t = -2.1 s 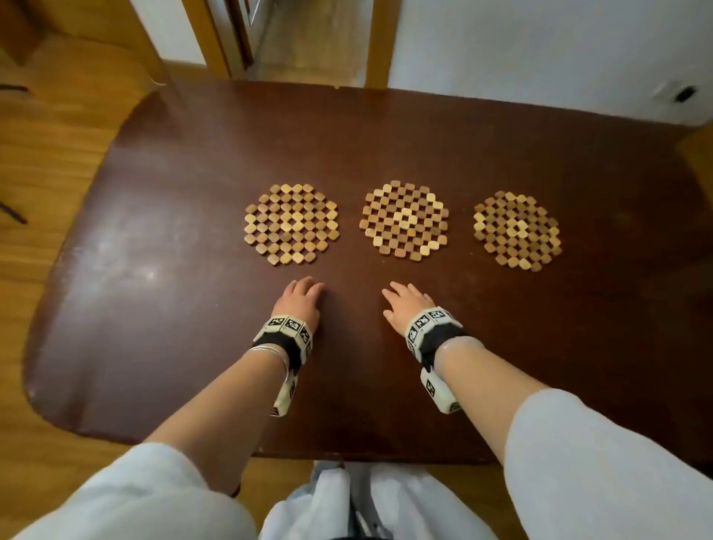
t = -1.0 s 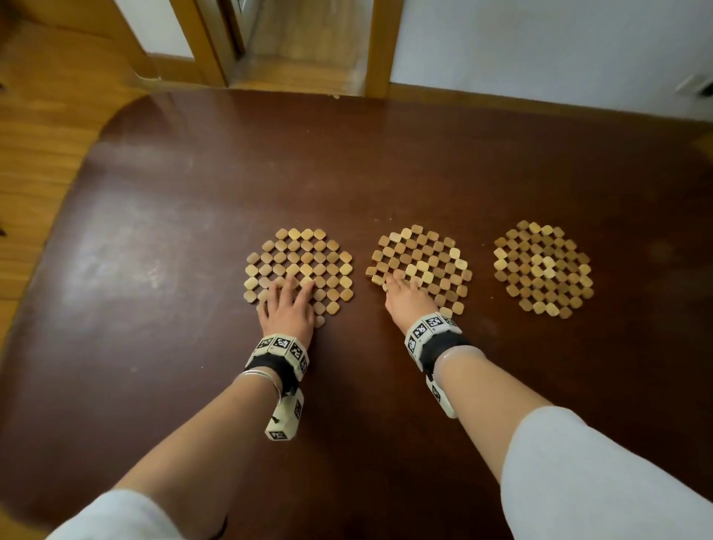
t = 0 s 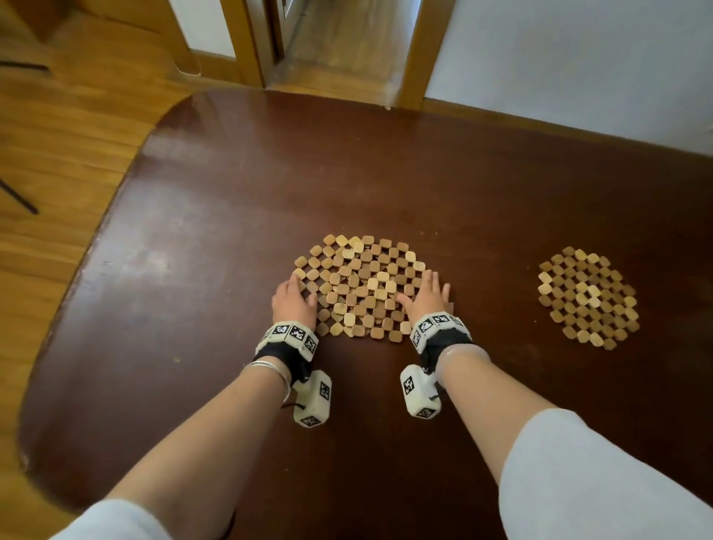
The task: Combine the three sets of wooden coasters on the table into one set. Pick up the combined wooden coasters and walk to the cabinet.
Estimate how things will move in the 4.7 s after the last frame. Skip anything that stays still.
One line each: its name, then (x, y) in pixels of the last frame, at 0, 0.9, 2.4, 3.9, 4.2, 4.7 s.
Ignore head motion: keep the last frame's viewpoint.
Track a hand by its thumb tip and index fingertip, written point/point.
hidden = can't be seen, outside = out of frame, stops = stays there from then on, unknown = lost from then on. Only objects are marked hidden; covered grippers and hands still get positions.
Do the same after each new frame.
round wooden lattice coaster: (325, 276) (388, 323) hidden hidden hidden hidden
round wooden lattice coaster: (380, 287) (393, 326) (612, 298) outside outside outside
left hand: (311, 291)/(290, 272) (355, 309)/(342, 306) (565, 298)/(529, 285) outside outside outside
right hand: (397, 296)/(429, 270) (418, 321)/(428, 323) (618, 299)/(626, 298) outside outside outside

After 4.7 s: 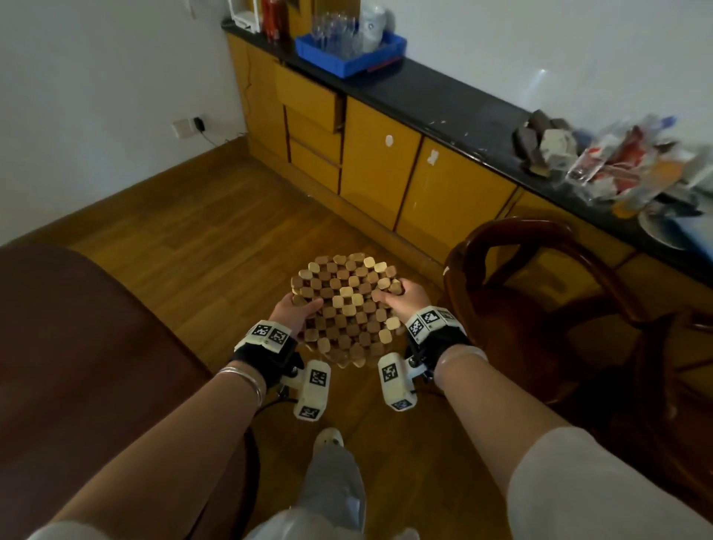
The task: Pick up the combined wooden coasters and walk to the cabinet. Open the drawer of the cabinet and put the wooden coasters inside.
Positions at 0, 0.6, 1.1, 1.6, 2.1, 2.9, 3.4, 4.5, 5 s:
round wooden lattice coaster: (348, 303) (346, 175) (303, 107) (256, 66) (259, 56) (262, 62) (250, 53) (270, 68) (294, 105)
yellow wooden drawer: (306, 98) (306, 98) (306, 98) (306, 98) (306, 98) (308, 92) (298, 89) (282, 92) (282, 92)
left hand: (324, 299)/(315, 295) (328, 166)/(318, 172) (288, 101)/(279, 110) (242, 59)/(237, 64) (249, 47)/(245, 53) (255, 56)/(254, 58) (242, 49)/(242, 49) (261, 54)/(265, 61) (285, 98)/(282, 105)
right hand: (371, 291)/(389, 284) (361, 160)/(380, 162) (317, 90)/(335, 95) (266, 56)/(282, 65) (268, 51)/(284, 61) (295, 76)/(305, 74) (279, 80)/(289, 80) (284, 71)/(287, 84) (304, 100)/(313, 113)

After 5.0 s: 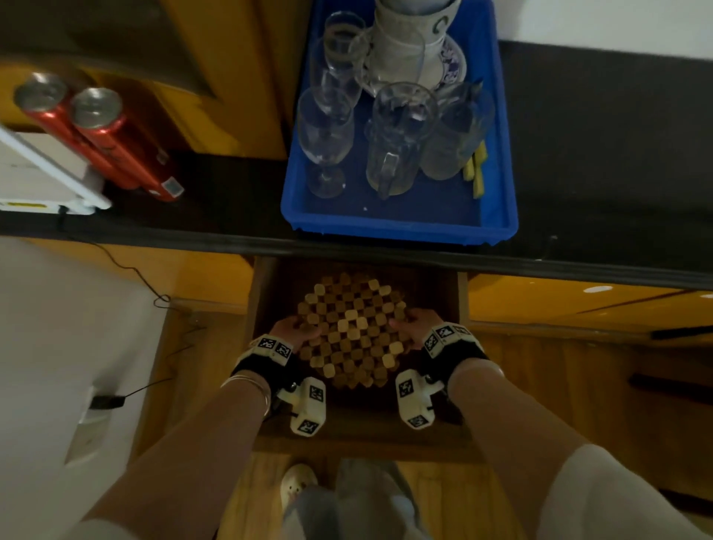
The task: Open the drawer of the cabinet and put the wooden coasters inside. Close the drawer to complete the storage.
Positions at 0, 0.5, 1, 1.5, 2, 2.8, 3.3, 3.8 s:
yellow wooden drawer: (359, 373) (359, 373) (359, 373) (359, 373) (352, 370) (357, 298) (355, 277) (361, 266)
left hand: (328, 332)/(303, 324) (319, 325)/(310, 319) (319, 329)/(306, 314) (234, 425)/(217, 390) (256, 446)/(225, 403) (270, 310)/(231, 293) (277, 264)/(217, 253) (284, 261)/(224, 253)
right hand: (384, 321)/(400, 315) (385, 320)/(396, 317) (393, 324)/(407, 313) (435, 444)/(478, 419) (428, 445)/(495, 423) (441, 326)/(501, 306) (436, 278)/(506, 271) (444, 271)/(502, 271)

